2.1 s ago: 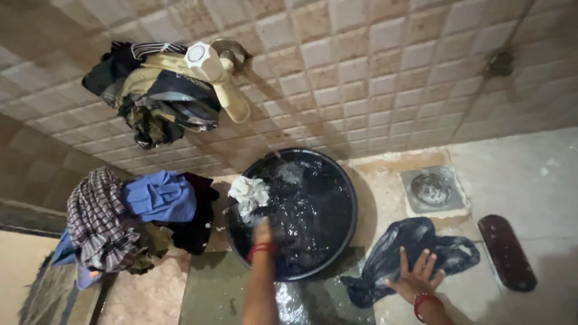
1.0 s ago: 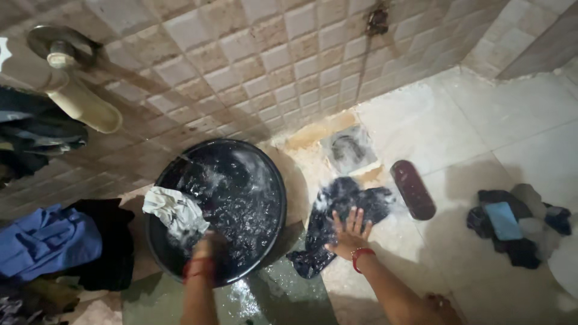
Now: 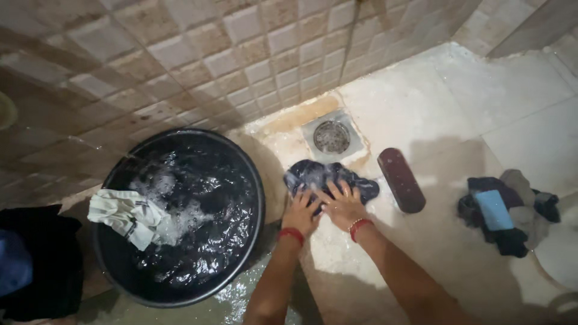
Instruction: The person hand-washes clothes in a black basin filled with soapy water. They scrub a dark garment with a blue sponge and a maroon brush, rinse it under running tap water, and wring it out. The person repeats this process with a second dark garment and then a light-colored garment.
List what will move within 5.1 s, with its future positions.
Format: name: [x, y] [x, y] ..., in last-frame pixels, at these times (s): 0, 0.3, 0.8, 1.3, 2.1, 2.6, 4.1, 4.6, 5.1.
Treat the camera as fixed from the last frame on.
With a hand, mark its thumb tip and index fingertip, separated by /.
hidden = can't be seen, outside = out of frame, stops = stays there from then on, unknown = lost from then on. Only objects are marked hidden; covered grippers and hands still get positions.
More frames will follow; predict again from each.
dark navy garment: [329, 182] [329, 229] [327, 244] [318, 251] [313, 212] [309, 211] [307, 217] [318, 222] [322, 245]
left hand: [321, 223]/[318, 206] [329, 261]/[328, 239] [331, 247]/[322, 221] [319, 276]/[321, 264] [250, 221]/[254, 212] [216, 201]/[239, 198] [324, 250]/[319, 231] [318, 228]/[311, 214] [320, 236]/[324, 244]
right hand: [325, 218]/[321, 196] [337, 254]/[331, 235] [334, 239]/[327, 214] [328, 255]/[325, 246] [344, 241]/[332, 224] [317, 228]/[314, 201] [329, 250]/[326, 225] [324, 218]/[322, 201] [321, 228]/[319, 228]

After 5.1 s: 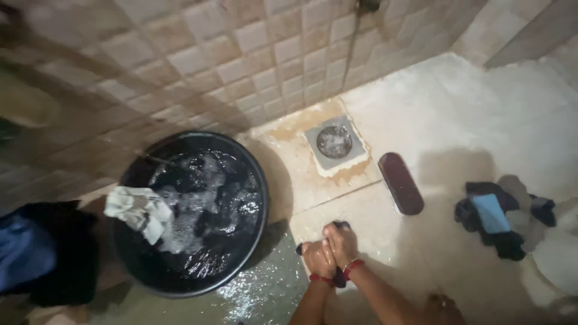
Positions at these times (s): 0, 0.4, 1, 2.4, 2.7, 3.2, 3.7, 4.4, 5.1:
dark navy garment: [329, 251] [297, 246] hidden hidden hidden hidden hidden hidden hidden
dark purple underwear: [490, 208] [490, 208] [490, 208] [514, 219] [569, 237] [475, 267] [389, 239] [347, 225] [325, 221]
blue soap bar: [490, 213] [490, 213] [490, 213] [521, 234] outside [551, 288] [491, 257] hidden hidden
maroon scrub brush: [401, 183] [401, 183] [401, 183] [401, 183] [401, 183] [401, 183] [401, 186] [400, 191] [450, 253]
left hand: [327, 242]/[331, 251] [258, 222]/[264, 238] [251, 255]/[235, 251] [258, 255]/[241, 253] [260, 255]/[243, 252] [396, 274]/[381, 235] [293, 215]/[292, 217] [337, 269]/[340, 249] [336, 242]/[334, 230]
right hand: [328, 235]/[326, 235] [328, 221]/[320, 215] [467, 173]/[461, 163] [504, 211]/[509, 202] outside [479, 227]/[474, 215] [435, 211]/[428, 205] [401, 215]/[402, 181] [389, 250]/[371, 223]

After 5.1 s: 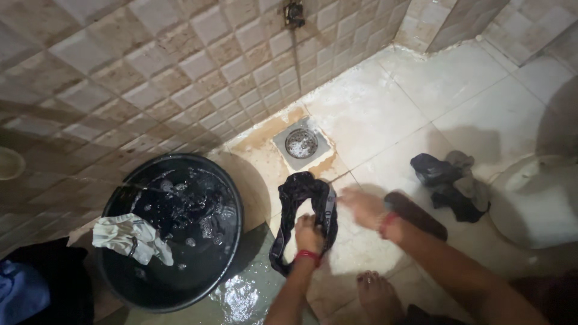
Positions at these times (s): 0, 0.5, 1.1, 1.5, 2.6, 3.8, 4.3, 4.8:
dark purple underwear: [303, 208] [312, 222] [317, 226] [324, 208] [314, 204] [317, 208] [318, 205] [312, 207]
blue soap bar: hidden hidden [363, 242] [388, 210] hidden [317, 179] [323, 189] [301, 175]
left hand: [318, 225]/[314, 214] [289, 232]/[287, 224] [286, 229]/[299, 198] [298, 219]/[298, 212] [308, 237]/[309, 233] [303, 268]/[313, 252] [308, 265]/[315, 250] [307, 268]/[313, 255]
right hand: [362, 223]/[342, 201] [360, 244]/[361, 241] [331, 240]/[320, 229] [357, 193]/[349, 191] [316, 203]/[311, 191] [323, 194]/[314, 184] [323, 211]/[315, 197] [312, 194]/[294, 182]

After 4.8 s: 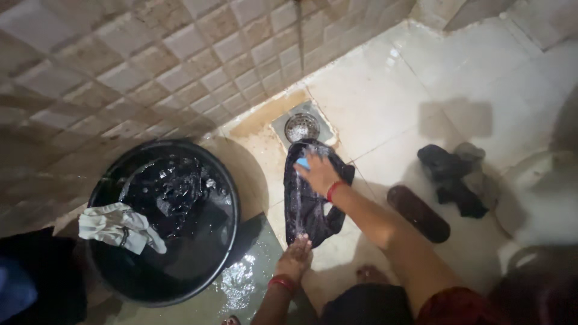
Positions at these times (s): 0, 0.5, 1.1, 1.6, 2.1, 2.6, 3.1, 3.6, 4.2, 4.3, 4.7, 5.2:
dark purple underwear: [312, 194] [317, 192] [315, 193] [310, 194] [306, 206] [302, 200] [298, 206] [306, 199] [317, 185] [317, 184] [316, 188] [315, 180]
blue soap bar: [304, 163] [430, 152] [464, 177] stops
maroon scrub brush: [418, 214] [418, 214] [360, 188] [287, 235] [293, 235] [295, 230] [304, 196] [322, 180] [302, 190] [294, 234] [297, 203] [286, 231]
left hand: [305, 257]/[312, 245] [304, 254]/[310, 237] [292, 245]/[295, 243] [293, 287]/[295, 252] [291, 296]/[296, 247] [291, 298]/[295, 248] [295, 282]/[298, 248] [196, 222]/[202, 225] [296, 245]/[294, 229] [290, 253]/[288, 238] [288, 251]/[288, 238] [286, 257]/[287, 242]
right hand: [315, 184]/[296, 170] [407, 168]/[412, 154] [363, 207]/[355, 179] [304, 235]/[294, 210] [306, 235]/[307, 220] [308, 229]/[292, 212] [311, 211]/[304, 190] [327, 199]/[318, 174] [310, 215]/[304, 190] [300, 230]/[307, 213] [306, 205]/[310, 188] [303, 224]/[284, 211]

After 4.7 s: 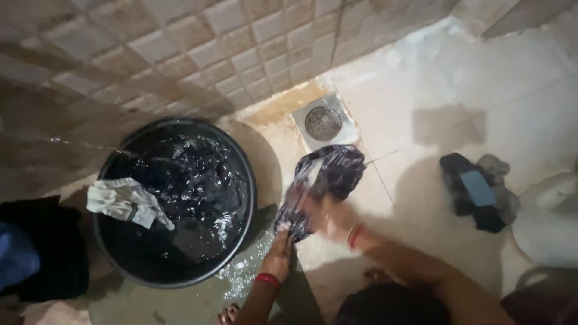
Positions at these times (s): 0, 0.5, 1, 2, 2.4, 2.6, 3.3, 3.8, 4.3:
dark purple underwear: [322, 185] [322, 177] [326, 176] [336, 206] [327, 191] [325, 188] [315, 184] [311, 187] [306, 195]
maroon scrub brush: [303, 199] [291, 227] [403, 174] [428, 223] [428, 223] [411, 181] [337, 173] [332, 146] [306, 161]
left hand: [288, 247]/[289, 233] [286, 253]/[289, 237] [302, 227]/[292, 221] [288, 226]/[280, 217] [272, 226]/[273, 217] [205, 233]/[199, 234] [321, 236]/[326, 221] [298, 253]/[302, 239] [289, 257]/[298, 243]
right hand: [312, 201]/[318, 185] [309, 220]/[291, 206] [390, 194]/[409, 166] [369, 180]/[369, 175] [366, 151]/[369, 137] [387, 198]/[396, 165] [332, 187]/[334, 158] [317, 160]/[332, 154] [303, 165]/[313, 174]

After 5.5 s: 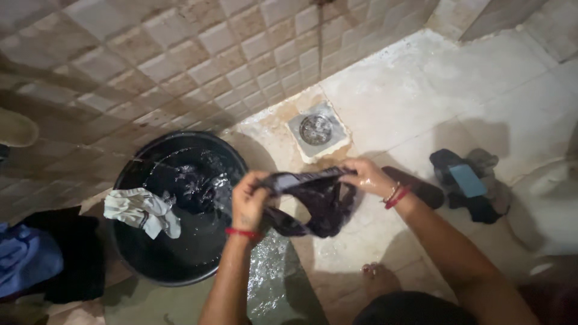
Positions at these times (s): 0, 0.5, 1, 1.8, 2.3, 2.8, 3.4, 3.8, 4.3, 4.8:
dark navy garment: hidden hidden hidden hidden hidden hidden hidden [198, 224] [109, 257] [114, 252]
dark purple underwear: [312, 200] [304, 191] [307, 185] [303, 184] [325, 174] [315, 159] [300, 188] stops
maroon scrub brush: [415, 188] [415, 188] [415, 188] [415, 188] [415, 188] [415, 188] [415, 188] [415, 188] [415, 188] [394, 184]
left hand: [268, 191]/[271, 179] [210, 220]/[213, 226] [316, 226]/[314, 220] [281, 184]/[290, 159] [274, 194]/[274, 198] [234, 181]/[234, 178] [234, 209]/[216, 192] [182, 222]/[194, 209] [110, 263]/[97, 251] [221, 197]/[233, 200]
right hand: [340, 177]/[332, 167] [328, 189]/[324, 186] [320, 184]/[320, 179] [321, 201]/[313, 188] [359, 160]/[354, 146] [369, 164]/[368, 169] [362, 208]/[360, 201] [359, 210]/[355, 203] [359, 206]/[353, 194] [398, 200]/[400, 164]

